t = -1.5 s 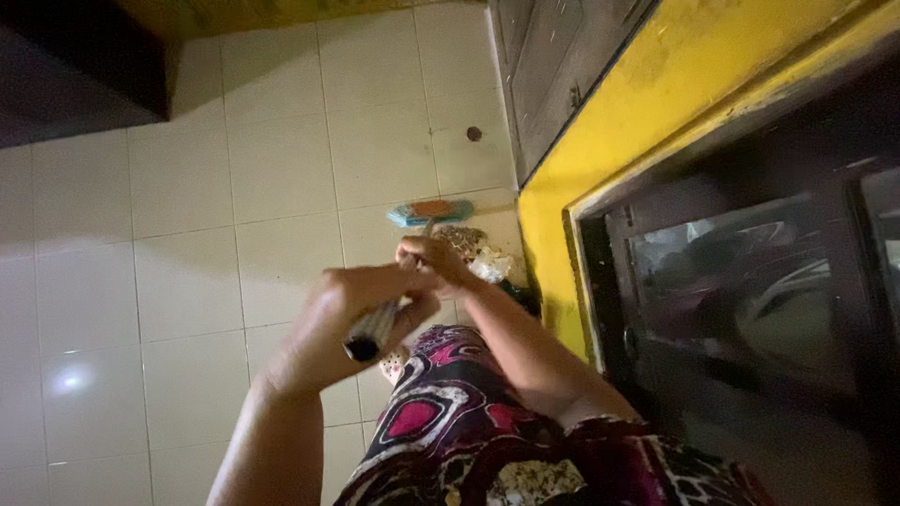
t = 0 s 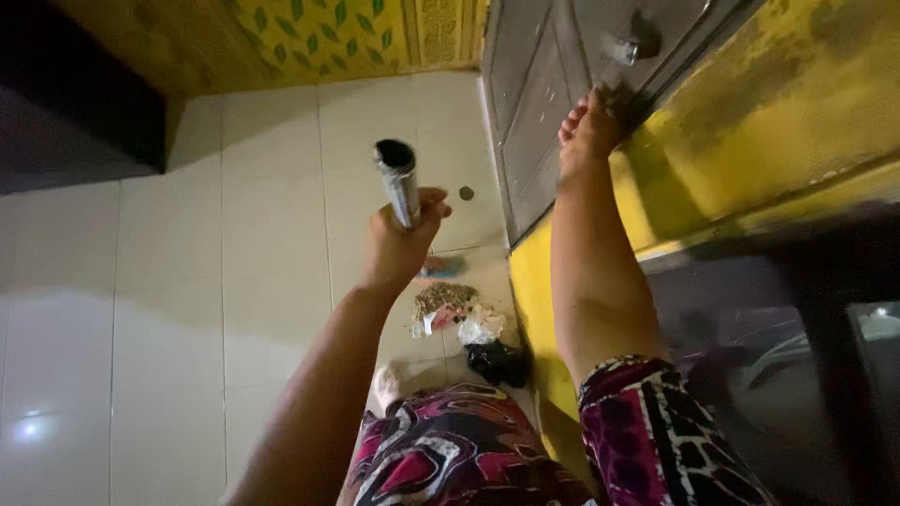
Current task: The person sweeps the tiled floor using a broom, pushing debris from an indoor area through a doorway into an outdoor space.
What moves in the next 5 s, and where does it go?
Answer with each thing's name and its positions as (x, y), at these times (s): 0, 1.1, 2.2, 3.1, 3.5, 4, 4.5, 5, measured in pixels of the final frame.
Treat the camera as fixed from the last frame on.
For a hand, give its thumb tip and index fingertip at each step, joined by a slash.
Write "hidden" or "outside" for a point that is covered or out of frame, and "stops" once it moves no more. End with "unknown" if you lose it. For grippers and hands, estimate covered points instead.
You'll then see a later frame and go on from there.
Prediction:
broom with metal handle and blue-orange head: (416, 239) (395, 244) (400, 312) outside (503, 489) (546, 445) outside (488, 463)
brown paneled wooden door: (562, 91) (546, 92) (376, 206) stops
crumpled black plastic bag: (496, 363) (496, 363) (496, 363) (526, 482) outside (578, 456) (556, 456) (529, 399)
pink wrapper: (442, 318) (442, 318) (442, 318) (442, 318) (457, 334) (490, 370) (519, 489) (493, 408)
white paper scrap: (427, 323) (427, 323) (427, 323) (427, 323) (427, 323) (427, 323) (427, 323) (424, 292)
crumpled translucent white plastic: (481, 325) (481, 325) (481, 325) (512, 446) outside (534, 454) (578, 479) (512, 298)
pile of dirt and crumbs: (444, 297) (444, 297) (444, 297) (444, 297) (444, 297) (444, 297) (444, 297) (460, 313)
left hand: (438, 206)/(441, 192) (419, 233)/(429, 222) (422, 320)/(423, 297) outside outside outside outside outside
right hand: (603, 81)/(586, 102) (597, 96)/(620, 78) (386, 300)/(382, 293) (417, 438)/(427, 437) (473, 432)/(478, 427) (497, 356)/(499, 354) (445, 498)/(456, 499) (456, 414)/(468, 413)

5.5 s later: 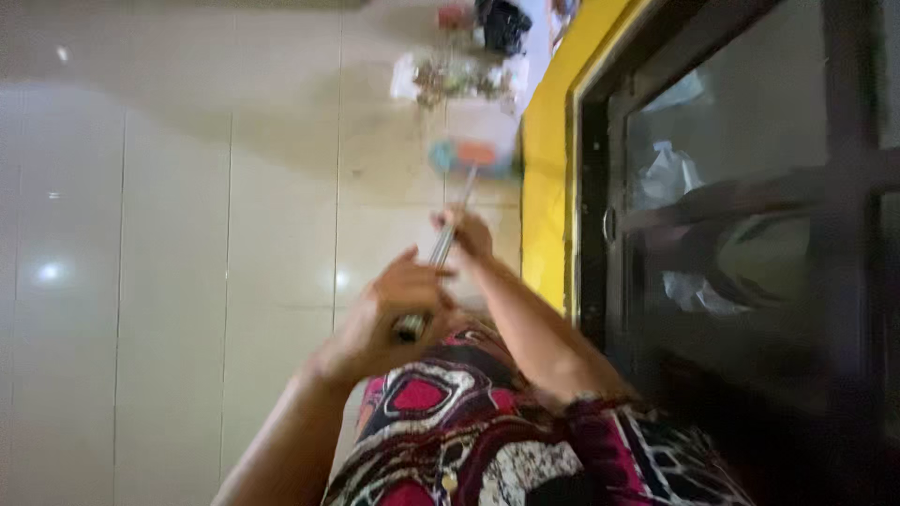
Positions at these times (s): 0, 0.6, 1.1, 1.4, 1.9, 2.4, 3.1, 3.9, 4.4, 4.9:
broom with metal handle and blue-orange head: (451, 228) (450, 255) (376, 245) (303, 346) (289, 298) (370, 176) (470, 9) (456, 15) (304, 107) (322, 92)
crumpled black plastic bag: (502, 25) (502, 25) (502, 25) (502, 25) (502, 25) (502, 25) outside outside stops
pink wrapper: (451, 17) (451, 17) (451, 17) (451, 17) (451, 17) (451, 17) (451, 17) (451, 17) (451, 17) outside
white paper scrap: (405, 77) (405, 77) (405, 77) (405, 77) (405, 77) (403, 46) outside outside outside outside
pile of dirt and crumbs: (457, 82) (457, 82) (443, 104) (410, 139) (410, 139) (443, 47) outside outside stops
left hand: (459, 329)/(441, 336) (450, 335)/(459, 317) (291, 406)/(291, 386) (229, 484)/(230, 472) (215, 420)/(216, 402) (323, 246)/(331, 232) (454, 62)/(460, 39) (374, 46)/(390, 10) (205, 213)/(211, 195) (231, 151)/(235, 133)
right hand: (442, 215)/(440, 228) (432, 246)/(439, 251) (361, 256)/(367, 250) (304, 355)/(302, 348) (288, 297)/(301, 295) (362, 187)/(371, 189) (440, 50)/(446, 33) (433, 54)/(433, 46) (284, 155)/(282, 148) (327, 127)/(329, 126)

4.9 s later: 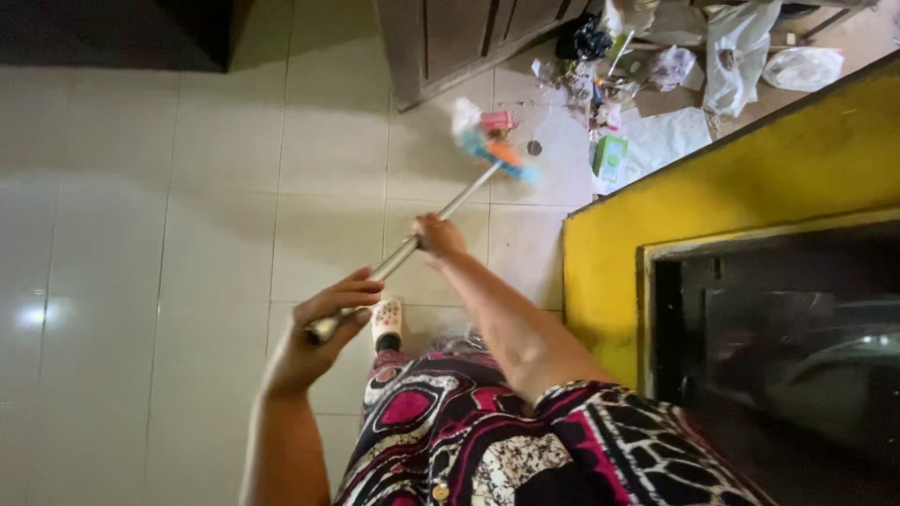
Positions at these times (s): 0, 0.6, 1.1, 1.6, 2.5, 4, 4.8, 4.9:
broom with metal handle and blue-orange head: (429, 229) (280, 269) (380, 198) (493, 137) (623, 57) (519, 194) (602, 130) (608, 141)
pink wrapper: (495, 122) (446, 121) (473, 106) (635, 20) (648, 71) stops
white paper scrap: (465, 115) (410, 126) (467, 89) outside hidden hidden hidden hidden
pile of dirt and crumbs: (578, 84) (578, 84) (578, 84) (636, 60) (625, 95) stops
left hand: (370, 315)/(378, 302) (156, 360)/(162, 350) (297, 274)/(306, 247) (453, 184)/(467, 170) (632, 63)/(656, 50) (503, 279)/(517, 257) (585, 203)/(599, 187) (618, 206)/(627, 193)
right hand: (414, 240)/(415, 239) (283, 280)/(279, 272) (367, 202)/(377, 201) (470, 158)/(470, 145) (564, 85)/(565, 87) (470, 198)/(477, 197) (553, 151)/(559, 142) (551, 165)/(557, 162)

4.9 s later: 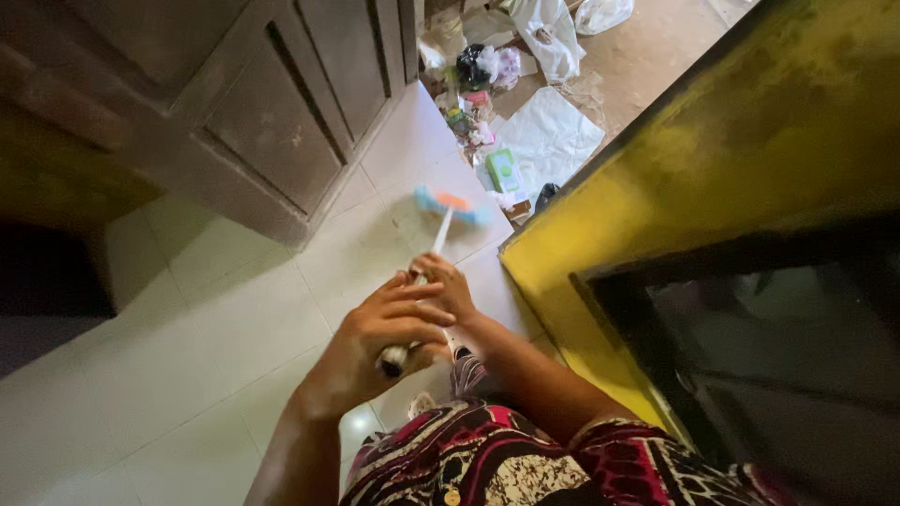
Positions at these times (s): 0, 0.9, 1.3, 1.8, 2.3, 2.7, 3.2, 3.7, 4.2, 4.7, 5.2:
broom with metal handle and blue-orange head: (429, 264) (483, 192) (465, 198) (451, 238) (434, 417) (452, 377) (478, 441) outside (533, 458) outside (453, 399)
left hand: (442, 363)/(441, 349) (493, 278)/(509, 259) (498, 257)/(500, 242) (469, 346)/(471, 337) outside outside/(485, 500) outside outside outside outside outside
right hand: (411, 283)/(414, 278) (467, 187)/(465, 187) (451, 199)/(446, 195) (418, 243)/(435, 246) (404, 402)/(424, 398) (429, 360)/(434, 363) (447, 408)/(453, 407) outside (495, 399)/(492, 399) (505, 474)/(493, 469) (429, 380)/(438, 382)

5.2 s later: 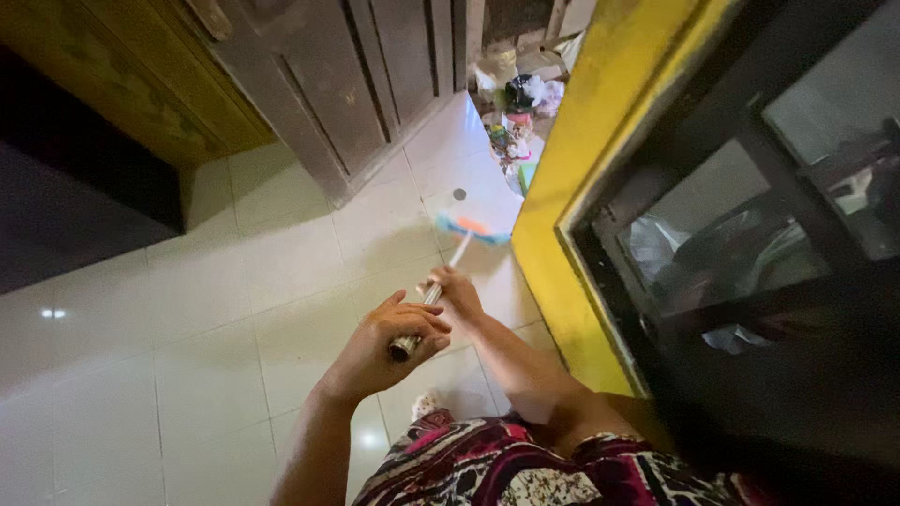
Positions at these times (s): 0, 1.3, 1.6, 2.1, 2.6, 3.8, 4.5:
broom with metal handle and blue-orange head: (440, 281) (452, 148) (469, 112) (385, 120) (358, 125) (400, 148) (445, 76)
left hand: (442, 343)/(437, 342) (463, 136)/(465, 130) (466, 138)/(467, 123) (388, 126)/(399, 106) (340, 134)/(354, 116) (396, 143)/(404, 129) (428, 75)/(430, 63)
right hand: (424, 291)/(432, 295) (436, 192)/(434, 184) (462, 130)/(462, 130) (362, 161)/(377, 161) (341, 160)/(354, 162) (389, 190)/(391, 187) (440, 116)/(440, 117)

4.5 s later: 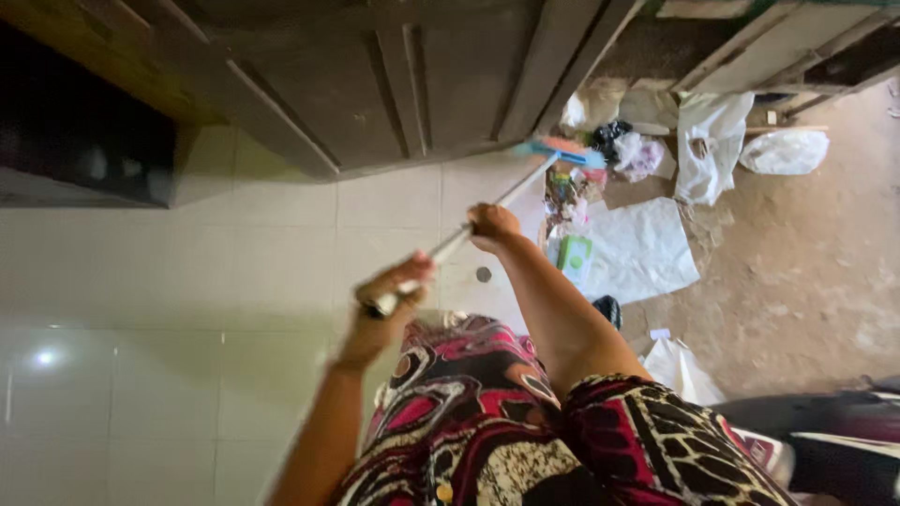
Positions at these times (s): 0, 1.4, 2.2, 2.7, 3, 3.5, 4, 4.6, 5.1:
broom with metal handle and blue-orange head: (475, 225) (487, 218) (508, 188) (497, 215) (540, 205) (536, 271) (529, 321) (437, 360) (427, 388)
left hand: (426, 291)/(432, 278) (448, 271)/(452, 258) (432, 229)/(442, 217) (463, 240)/(471, 202) (475, 253)/(487, 238) (445, 346)/(456, 342) (430, 420)/(439, 418) (280, 484)/(281, 479) (326, 452)/(342, 434)
right hand: (467, 231)/(469, 228) (487, 227)/(488, 225) (484, 200)/(488, 196) (474, 233)/(466, 223) (521, 224)/(517, 221) (515, 254)/(519, 262) (511, 290)/(517, 300) (425, 331)/(426, 323) (409, 358)/(412, 346)

